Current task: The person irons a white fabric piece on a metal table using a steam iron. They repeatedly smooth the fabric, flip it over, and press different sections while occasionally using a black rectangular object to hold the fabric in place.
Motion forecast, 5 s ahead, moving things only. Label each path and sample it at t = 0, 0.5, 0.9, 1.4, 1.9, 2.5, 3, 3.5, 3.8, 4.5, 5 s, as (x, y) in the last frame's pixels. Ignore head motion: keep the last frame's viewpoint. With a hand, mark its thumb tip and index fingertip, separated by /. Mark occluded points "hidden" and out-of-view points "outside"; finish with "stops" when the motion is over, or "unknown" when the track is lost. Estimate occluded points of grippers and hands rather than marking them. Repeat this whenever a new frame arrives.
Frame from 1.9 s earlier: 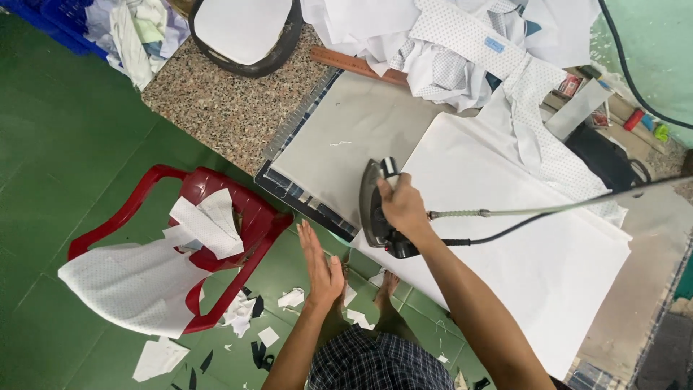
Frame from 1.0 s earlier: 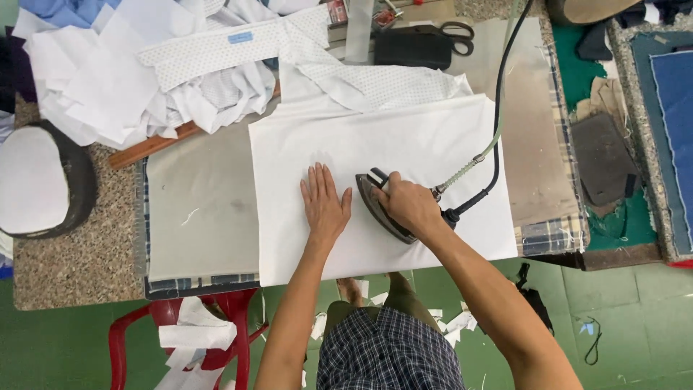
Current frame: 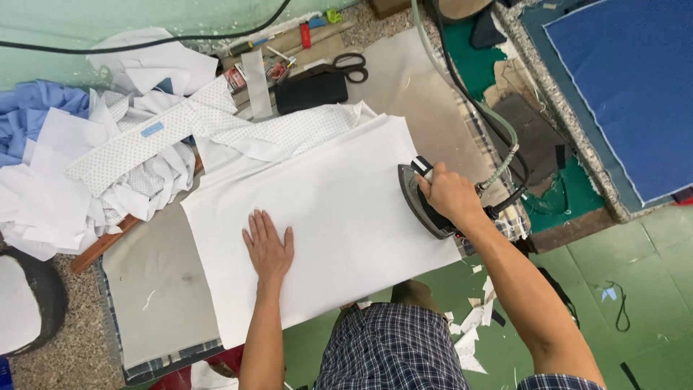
steam iron: (433, 200) (464, 154) (466, 155) (466, 155) (466, 155) (466, 155) (466, 155) (466, 155) (466, 155) (393, 211) (236, 280)
left hand: (290, 228)/(265, 213) (289, 227)/(266, 214) (283, 232)/(259, 216) (260, 262)/(235, 251) (274, 307)/(251, 293) (246, 182)/(228, 170) (279, 242)/(257, 224) (269, 280)/(247, 265) (337, 259)/(314, 239) (259, 294)/(231, 286) (201, 306)/(173, 310)
right hand: (419, 179)/(439, 182) (462, 145)/(481, 122) (384, 208)/(386, 183) (346, 239)/(345, 212) (375, 281)/(369, 251) (366, 127)/(378, 99) (388, 151)/(388, 150) (452, 222)/(461, 205) (471, 174)/(488, 148) (377, 213)/(383, 189) (214, 304)/(209, 279)

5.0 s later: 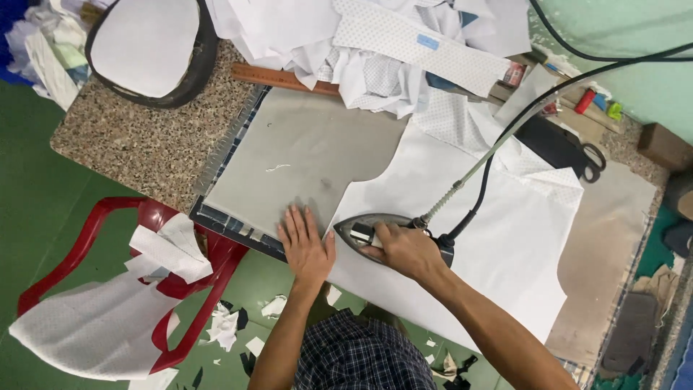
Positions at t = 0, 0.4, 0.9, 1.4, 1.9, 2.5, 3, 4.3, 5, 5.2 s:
steam iron: (384, 241) (366, 184) (361, 176) (412, 228) (503, 301) (464, 251) (425, 175) (619, 307) (629, 312) (629, 312)
white shirt fabric piece with dotted yoke: (466, 227) (466, 227) (466, 227) (466, 227) (466, 227) (466, 227) (466, 227) (466, 227) (453, 234) (449, 240)
left hand: (332, 229)/(306, 207) (328, 232)/(299, 211) (321, 242)/(292, 218) (378, 231)/(367, 199) (381, 230)/(372, 197) (375, 227)/(364, 193) (372, 228)/(360, 192) (462, 289)/(450, 257) (381, 245)/(370, 214) (359, 277)/(349, 246)
right hand: (365, 250)/(377, 224) (352, 196)/(362, 175) (345, 181)/(360, 161) (407, 206)/(424, 217) (504, 286)/(514, 292) (447, 257)/(458, 246) (413, 156)/(427, 161) (642, 292)/(648, 300) (477, 295)/(493, 273) (462, 327)/(480, 305)

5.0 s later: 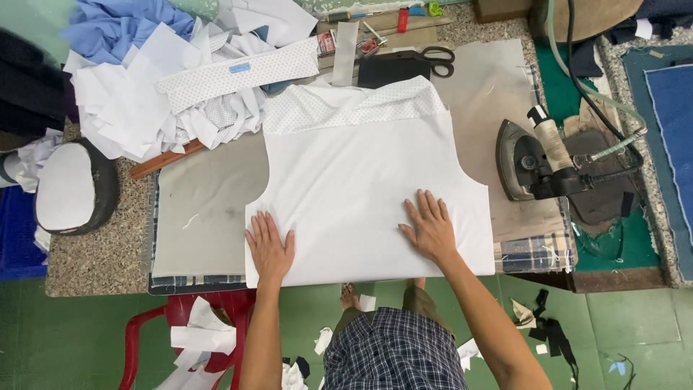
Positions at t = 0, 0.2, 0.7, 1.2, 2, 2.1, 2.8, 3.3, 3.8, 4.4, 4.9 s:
steam iron: (533, 160) (533, 160) (533, 160) (531, 160) (308, 251) (282, 247) (240, 218) (235, 218) (233, 213) (340, 232) (454, 196)
left hand: (290, 232)/(267, 214) (288, 267)/(266, 247) (323, 253)/(299, 230) (488, 260)/(475, 227) (248, 252)/(222, 247) (239, 253)/(214, 249) (240, 269)/(214, 261) (231, 256)/(203, 254) (225, 264)/(200, 258) (256, 252)/(225, 241) (389, 132)/(377, 108)
right hand: (399, 227)/(404, 201) (403, 262)/(408, 235) (505, 203)/(540, 174) (538, 143)/(550, 138) (293, 263)/(295, 240) (268, 258)/(272, 234) (233, 229)/(238, 208) (227, 234)/(232, 212) (221, 222)/(232, 204) (318, 229)/(337, 217) (433, 197)/(450, 190)

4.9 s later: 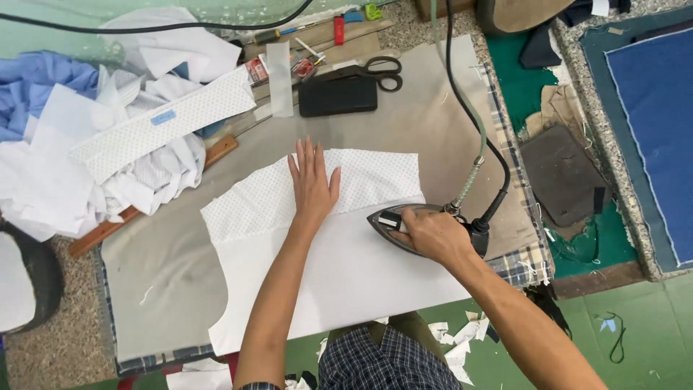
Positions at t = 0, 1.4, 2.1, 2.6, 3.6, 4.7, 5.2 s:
steam iron: (417, 231) (471, 236) (478, 169) stops
black rectangular block: (338, 94) (350, 264) (354, 262) (203, 301) (152, 285) stops
left hand: (338, 167)/(320, 143) (368, 275)/(352, 248) (372, 275)/(354, 248) (219, 304)/(192, 293) (246, 275)/(220, 262) (342, 285)/(320, 261) (433, 279)/(416, 248)
right hand: (395, 236)/(413, 222) (445, 235)/(465, 226) (488, 200)/(502, 160) (417, 226)/(425, 198) (348, 279)/(345, 281) (474, 204)/(498, 177) (472, 146)/(483, 132)

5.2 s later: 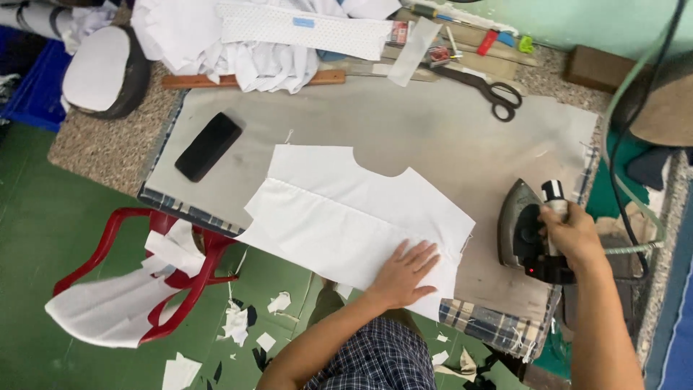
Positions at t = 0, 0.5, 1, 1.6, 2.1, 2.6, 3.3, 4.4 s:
steam iron: (533, 231) (399, 239) (333, 202) (325, 200) (336, 208) (322, 202) (284, 184) (280, 186)
black rectangular block: (208, 146) (208, 146) (208, 146) (210, 147) (351, 273) (419, 243) (379, 219) (374, 221)
left hand: (436, 289)/(437, 256) (296, 208)/(283, 186) (286, 199)/(278, 176) (228, 154)/(212, 132) (365, 287)/(356, 259) (431, 257)/(443, 237) (381, 238)/(398, 218) (384, 238)/(390, 213)
right hand: (539, 208)/(555, 204) (390, 238)/(399, 216) (321, 208)/(340, 194) (308, 198)/(327, 186) (312, 197)/(325, 185) (304, 200)/(320, 189) (262, 180)/(280, 168) (257, 180)/(274, 169)

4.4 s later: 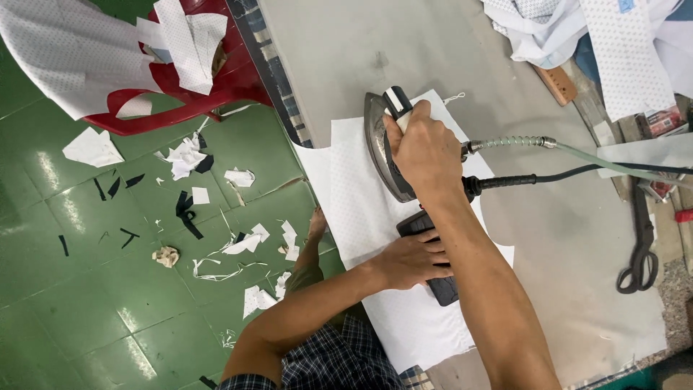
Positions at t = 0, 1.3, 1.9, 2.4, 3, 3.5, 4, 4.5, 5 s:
steam iron: (398, 146) (382, 98) (376, 89) (410, 190) (436, 264) (442, 282) (458, 324) (469, 357) (472, 376)
black rectangular block: (433, 258) (436, 258) (415, 260) (329, 121) (374, 124) stops
left hand: (427, 283)/(459, 272) (428, 277)/(458, 268) (408, 266)/(436, 259) (347, 147)/(343, 104) (447, 361)/(447, 341) (475, 389)/(471, 350) outside/(475, 367) outside outside
right hand: (389, 120)/(416, 127) (376, 63)/(404, 71) (369, 52)/(401, 57) (401, 169)/(428, 176) (431, 244)/(446, 236) (433, 258)/(454, 259) (451, 304)/(469, 303) (463, 338)/(479, 336) (469, 358)/(488, 357)

